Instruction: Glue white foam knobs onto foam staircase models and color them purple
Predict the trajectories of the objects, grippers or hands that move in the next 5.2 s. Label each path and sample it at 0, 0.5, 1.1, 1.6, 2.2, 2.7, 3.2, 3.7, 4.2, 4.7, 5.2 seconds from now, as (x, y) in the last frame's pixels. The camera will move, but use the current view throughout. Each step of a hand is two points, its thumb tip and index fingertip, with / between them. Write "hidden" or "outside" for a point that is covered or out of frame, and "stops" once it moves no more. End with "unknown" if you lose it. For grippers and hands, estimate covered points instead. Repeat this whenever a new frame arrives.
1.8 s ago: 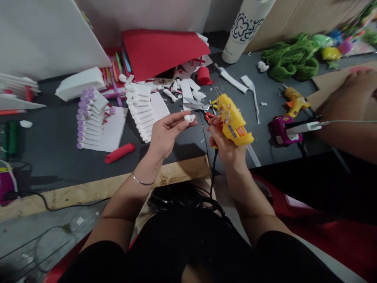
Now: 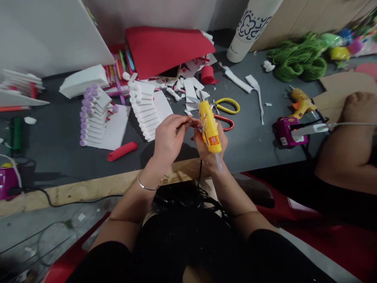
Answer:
yellow hot glue gun: (210, 127) (221, 120) (215, 121) (216, 122) (206, 125) (202, 136) (202, 137) (201, 136) (190, 139) stops
small white foam knob: (190, 121) (188, 121) (186, 119) (188, 116) (175, 114) (176, 112) (176, 112) (170, 111) (132, 97) (136, 66) (130, 77)
left hand: (189, 123)/(194, 121) (194, 122)/(189, 120) (190, 119)/(185, 117) (188, 117)/(188, 116) (179, 114)/(174, 112) (178, 111)/(174, 112) (180, 111)/(174, 111) (173, 110)/(168, 111) (138, 100)/(128, 99) (134, 66)/(126, 65) (131, 82)/(120, 69)
right hand: (193, 131)/(199, 125) (197, 125)/(205, 125) (193, 126)/(200, 127) (195, 128)/(197, 124) (193, 130)/(198, 130) (186, 140)/(192, 141) (186, 141)/(193, 143) (189, 142)/(198, 140) (198, 147)/(190, 134) (144, 91)/(148, 92) (163, 82)/(161, 83)

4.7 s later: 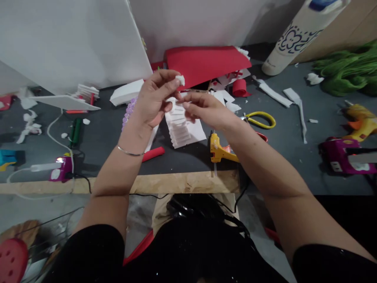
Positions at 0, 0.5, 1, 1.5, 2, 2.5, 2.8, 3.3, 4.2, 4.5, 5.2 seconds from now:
small white foam knob: (180, 80) (169, 88) (170, 94) (172, 94) (173, 95) (172, 94) (173, 95) (173, 94) hidden hidden hidden
foam staircase with white knobs: (183, 124) (183, 124) (183, 124) (183, 124) (183, 124) (183, 124) (183, 124) (183, 124) (182, 112) (187, 94) (178, 97)
left hand: (178, 80)/(172, 79) (169, 92)/(162, 81) (168, 95)/(170, 94) (168, 95)/(172, 98) (170, 97)/(174, 96) (172, 96)/(172, 97) (173, 99)/(174, 98) (171, 96)/(171, 95) (156, 85)/(156, 88) (154, 115)/(149, 104) (171, 126)/(174, 118)
right hand: (181, 101)/(183, 102) (197, 92)/(194, 92) (180, 104)/(180, 105) (180, 104)/(182, 105) (181, 104)/(181, 104) (180, 104)/(181, 103) (179, 104)/(180, 104) (179, 104)/(182, 102) (186, 91)/(190, 92) (211, 74)/(210, 73) (209, 130)/(208, 113)

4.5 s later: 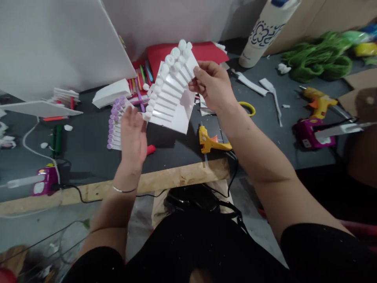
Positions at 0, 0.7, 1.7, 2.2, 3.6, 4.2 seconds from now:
yellow hot glue gun: (208, 141) (208, 141) (208, 141) (212, 140) (232, 130) (232, 130)
foam staircase with white knobs: (172, 90) (165, 97) (152, 102) (146, 104) (116, 96) (96, 106)
left hand: (141, 113)/(135, 103) (159, 123)/(161, 114) unknown
right hand: (192, 69)/(191, 69) (197, 124)/(194, 108) (243, 106)/(244, 109) (229, 144)/(221, 138) (259, 126)/(258, 126) (227, 32)/(233, 50)

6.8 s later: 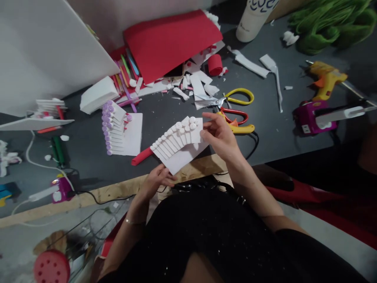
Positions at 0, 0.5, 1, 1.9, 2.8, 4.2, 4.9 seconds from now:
left hand: (173, 171)/(174, 168) (142, 163)/(143, 163) (204, 176)/(206, 164) (155, 124)/(178, 116) (177, 137)/(202, 120) (214, 136)/(210, 139) (198, 127)/(195, 132)
right hand: (198, 132)/(200, 118) (198, 133)/(191, 126) (185, 180)/(179, 182) (239, 119)/(215, 103) (212, 129)/(211, 135) (230, 132)/(213, 124) (234, 134)/(209, 122)

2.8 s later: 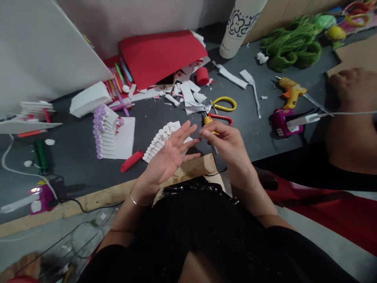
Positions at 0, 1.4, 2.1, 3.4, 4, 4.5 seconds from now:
left hand: (169, 136)/(191, 122) (202, 137)/(199, 140) (188, 128)/(185, 134) (189, 128)/(184, 138) (188, 147)/(184, 159) (185, 150)/(179, 161)
right hand: (200, 130)/(200, 136) (216, 133)/(201, 126) (218, 134)/(198, 125) (217, 135)/(203, 129) (182, 164)/(175, 151) (225, 134)/(217, 125)

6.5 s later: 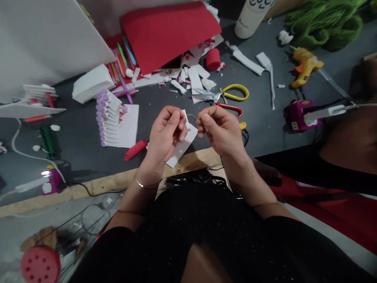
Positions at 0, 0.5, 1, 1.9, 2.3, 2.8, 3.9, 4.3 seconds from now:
foam staircase with white knobs: (180, 140) (180, 140) (180, 140) (170, 127) (169, 125) (158, 136) stops
purple marker: (124, 93) (124, 93) (124, 93) (124, 93) (124, 93) (124, 93) (123, 97) (135, 88)
left hand: (183, 104)/(180, 120) (193, 116)/(190, 116) (166, 133)/(170, 127) (172, 132)/(174, 122) (177, 120)/(181, 114) (186, 124)/(185, 108) (170, 136)/(167, 125) (165, 137)/(164, 125)
right hand: (201, 113)/(199, 118) (198, 107)/(188, 115) (300, 68)/(290, 90) (185, 112)/(183, 110) (181, 113)/(183, 110) (182, 116)/(186, 108) (131, 98)/(124, 93) (148, 90)/(147, 90)

